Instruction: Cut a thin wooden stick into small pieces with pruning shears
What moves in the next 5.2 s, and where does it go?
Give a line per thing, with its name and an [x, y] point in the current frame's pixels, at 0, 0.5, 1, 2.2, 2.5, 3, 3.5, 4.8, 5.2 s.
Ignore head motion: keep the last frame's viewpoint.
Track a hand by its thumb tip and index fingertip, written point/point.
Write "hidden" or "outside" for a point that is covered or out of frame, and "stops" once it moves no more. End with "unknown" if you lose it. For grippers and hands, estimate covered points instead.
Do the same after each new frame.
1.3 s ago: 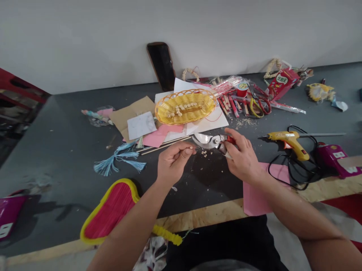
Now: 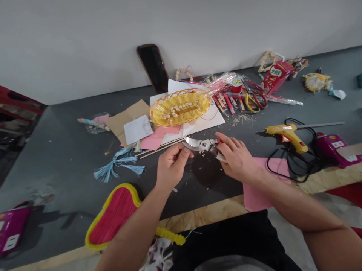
left hand: [189, 148]/[191, 156] [189, 150]/[191, 157] [190, 149]/[191, 159] [189, 151]/[193, 158] [191, 150]/[193, 154] [192, 152]/[193, 156] stops
right hand: [223, 156]/[216, 149] [224, 160]/[210, 136] [222, 158]/[209, 139] [224, 158]/[210, 137] [225, 157]/[210, 140] [226, 158]/[210, 136] [225, 158]/[209, 137] [225, 158]/[209, 136] [225, 159]/[208, 139]

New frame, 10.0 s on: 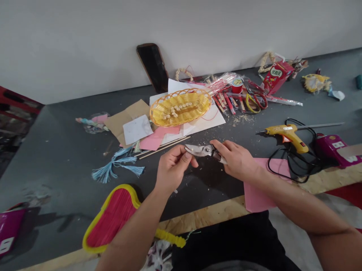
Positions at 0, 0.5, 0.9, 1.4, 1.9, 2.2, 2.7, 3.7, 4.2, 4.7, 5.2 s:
pruning shears with red and white handles: [212, 151] [212, 150] [212, 150] [211, 151] [217, 138] [220, 135] [231, 129] stops
left hand: [193, 151]/[194, 159] [193, 153]/[192, 162] [195, 152]/[191, 160] [193, 151]/[192, 159] [191, 150]/[191, 151] [194, 151]/[193, 153] [192, 148]/[194, 148] [192, 147]/[195, 147] [192, 147]/[195, 146] [194, 148]/[196, 148] [193, 149]/[196, 149]
right hand: [225, 157]/[210, 142] [224, 157]/[209, 137] [225, 157]/[209, 139] [225, 159]/[210, 142] [221, 148]/[217, 130] [220, 146]/[222, 129] [232, 121]/[226, 116] [224, 110]/[220, 109] [215, 125]/[213, 127] [219, 138]/[213, 140] [228, 140]/[231, 137]

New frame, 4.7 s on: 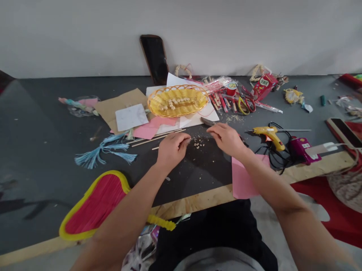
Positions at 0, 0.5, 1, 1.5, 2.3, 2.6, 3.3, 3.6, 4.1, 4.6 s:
pruning shears with red and white handles: [222, 127] [223, 128] [229, 111] [209, 130] [202, 136] [204, 138] [204, 136] [203, 137] stops
short thin wooden stick: [190, 139] [191, 138] [187, 135] [182, 129] [183, 135] [185, 137] hidden hidden hidden hidden
left hand: [189, 139]/[190, 140] [189, 139]/[191, 140] [186, 137]/[188, 137] [182, 133]/[183, 133] [188, 135]/[186, 137] [190, 137]/[188, 138] [188, 137]/[188, 145] stops
right hand: [213, 132]/[207, 134] [221, 136]/[223, 134] [223, 129]/[226, 125] [219, 142]/[209, 135] [210, 146]/[203, 140] [207, 147]/[204, 141] [208, 145]/[206, 137] [208, 145]/[205, 139] [207, 146]/[205, 130] [214, 148]/[205, 131]

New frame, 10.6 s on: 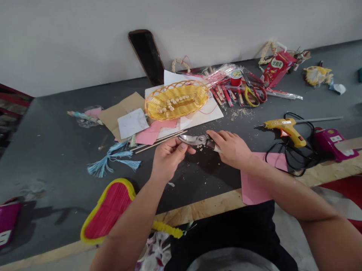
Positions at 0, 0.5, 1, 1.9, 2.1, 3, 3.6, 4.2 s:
pruning shears with red and white handles: [206, 141] [206, 139] [206, 140] [204, 142] [205, 142] [205, 143] [204, 144] [228, 124]
short thin wooden stick: hidden hidden hidden hidden hidden hidden [188, 146] [183, 136]
left hand: [191, 142]/[189, 147] [188, 141]/[187, 144] [189, 143]/[186, 145] [190, 143]/[191, 148] [191, 144]/[192, 149] [194, 145]/[192, 148] [194, 145]/[191, 148] [190, 138]/[185, 139]
right hand: [221, 148]/[208, 132] [220, 147]/[211, 143] [219, 149]/[209, 141] [216, 148]/[206, 134] [218, 150]/[204, 132] [220, 150]/[203, 132] [219, 151]/[203, 136] [223, 133]/[226, 120]

